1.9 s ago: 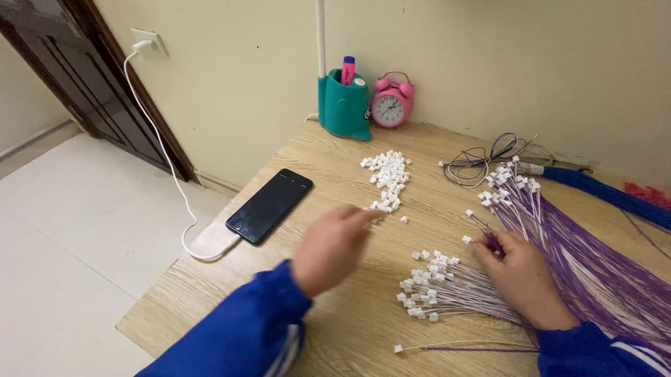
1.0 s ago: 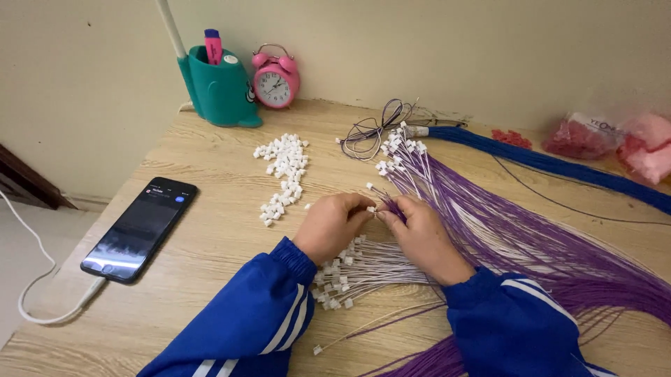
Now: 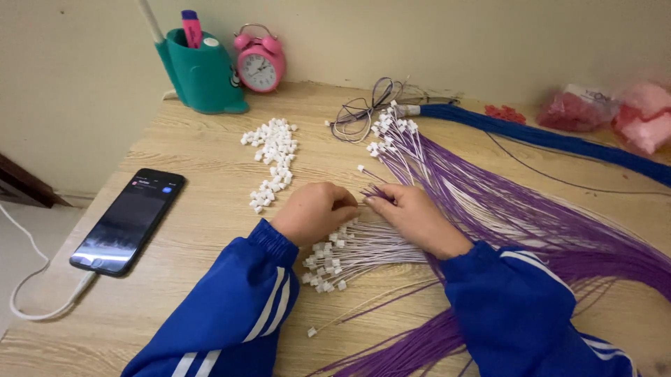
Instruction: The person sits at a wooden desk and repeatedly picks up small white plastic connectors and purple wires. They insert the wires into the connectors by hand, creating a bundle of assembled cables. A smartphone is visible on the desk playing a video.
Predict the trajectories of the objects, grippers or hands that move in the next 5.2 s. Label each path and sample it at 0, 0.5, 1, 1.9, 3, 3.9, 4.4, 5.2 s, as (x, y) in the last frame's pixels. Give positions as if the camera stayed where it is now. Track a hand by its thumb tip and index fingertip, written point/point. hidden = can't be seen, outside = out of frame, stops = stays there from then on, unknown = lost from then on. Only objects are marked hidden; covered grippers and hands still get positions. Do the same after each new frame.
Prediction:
small bunch of purple wires: (380, 194) (385, 188) (386, 185) (389, 184) (388, 188) (388, 194) (383, 197) (372, 211)
left hand: (355, 211)/(355, 206) (360, 222)/(361, 213) (359, 209)/(362, 198) (360, 199)/(363, 196) stops
right hand: (370, 204)/(367, 203) (377, 197)/(375, 199) (379, 194)/(378, 194) (375, 193)/(375, 198) (376, 199)/(376, 207) (371, 204)/(374, 202) (367, 204)/(371, 206) (371, 222)/(374, 219)

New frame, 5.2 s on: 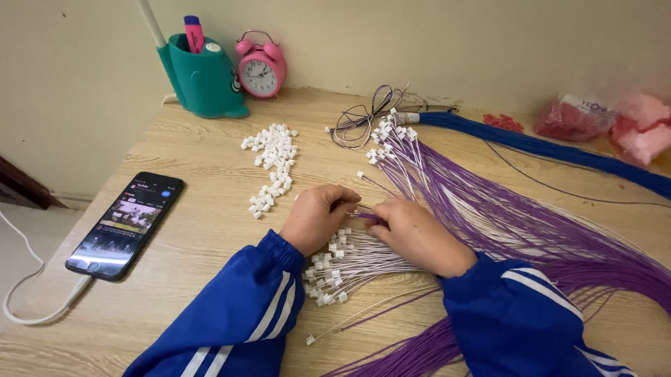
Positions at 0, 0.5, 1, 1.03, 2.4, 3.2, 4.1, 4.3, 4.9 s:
small bunch of purple wires: (371, 217) (374, 213) (373, 216) (374, 215) (377, 199) (379, 197) (379, 199) stops
white connector with wire: (352, 212) (358, 199) (359, 198) (360, 197) hidden hidden hidden hidden hidden
right hand: (371, 228)/(373, 226) (376, 228)/(380, 225) (377, 229)/(386, 227) (377, 229)/(386, 228) (378, 206)/(377, 214) (370, 206)/(370, 207) (372, 209)/(370, 212) (371, 209)/(370, 213) (362, 209)/(367, 213)

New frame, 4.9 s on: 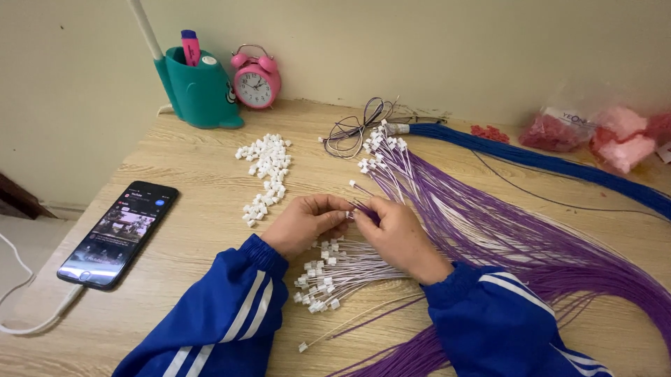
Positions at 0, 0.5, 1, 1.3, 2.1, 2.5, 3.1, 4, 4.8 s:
small bunch of purple wires: (369, 213) (368, 197) (359, 203) (358, 205) (368, 202) (365, 208) (368, 210) (368, 212) (363, 217)
right hand: (354, 217)/(359, 221) (365, 203)/(359, 205) (359, 207)/(352, 209) (358, 211)/(352, 211) (360, 213)/(358, 213) (353, 219)/(354, 218) (355, 219)/(358, 217) (352, 219)/(359, 215) (353, 222)/(357, 220)

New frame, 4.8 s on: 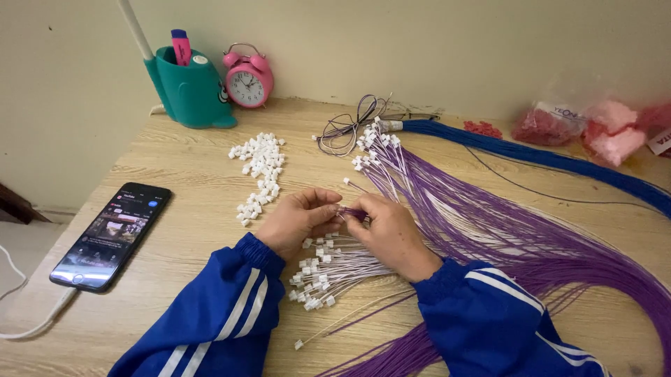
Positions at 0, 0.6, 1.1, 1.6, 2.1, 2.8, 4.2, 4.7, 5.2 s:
small bunch of purple wires: (358, 214) (358, 216) (361, 193) (352, 229) (362, 216) (365, 212) (359, 209) stops
left hand: (338, 211)/(338, 200) (338, 211)/(340, 202) (336, 202)/(336, 194) (332, 203)/(335, 190) (328, 188)/(340, 191) (346, 215)/(346, 205) (343, 214)/(347, 205) stops
right hand: (347, 219)/(351, 217) (346, 218)/(348, 218) (356, 196)/(354, 195) (348, 241)/(348, 232) (351, 228)/(361, 225) (349, 224)/(359, 224) (359, 217)/(353, 215) (358, 214)/(354, 220) (359, 205)/(353, 212)

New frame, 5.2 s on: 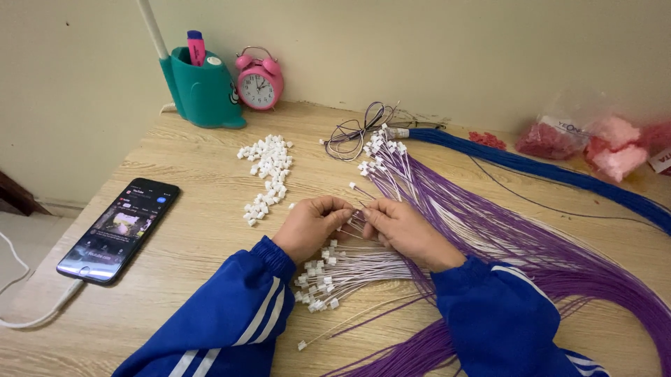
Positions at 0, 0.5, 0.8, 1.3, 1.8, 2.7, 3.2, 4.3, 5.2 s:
small bunch of purple wires: (368, 210) (368, 211) (370, 211) (371, 212) (372, 215) (374, 211) (378, 212) stops
left hand: (349, 213)/(351, 209) (349, 216)/(351, 212) (347, 218)/(350, 208) (351, 220)/(353, 213) (347, 226)/(353, 217) (355, 224)/(356, 219) (352, 225)/(357, 218) stops
right hand: (365, 209)/(359, 216) (359, 216)/(358, 217) (360, 221)/(362, 222) (363, 224)/(363, 227) (361, 224)/(363, 227) (360, 223)/(364, 226) (369, 227)/(371, 227) stops

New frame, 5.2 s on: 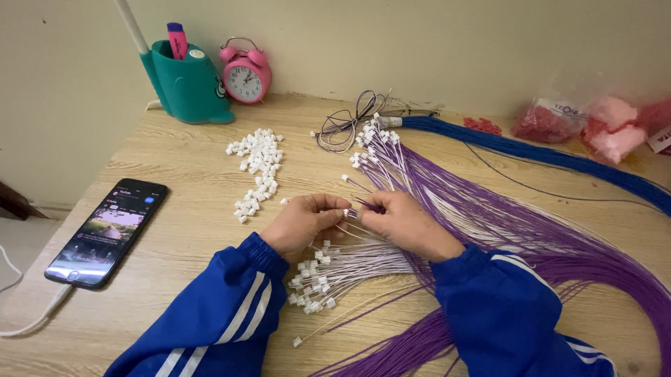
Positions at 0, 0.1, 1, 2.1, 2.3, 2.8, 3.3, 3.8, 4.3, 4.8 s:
white connector with wire: (346, 213) (348, 214) (358, 203) hidden hidden hidden hidden hidden hidden hidden
left hand: (342, 218)/(347, 211) (343, 218)/(348, 212) (348, 220)/(354, 206) (63, 246)/(87, 205) (71, 240)/(100, 211) (64, 249)/(98, 208) (65, 221)/(76, 202) (67, 242)/(88, 216) (59, 238)/(89, 203) (311, 201)/(315, 194)

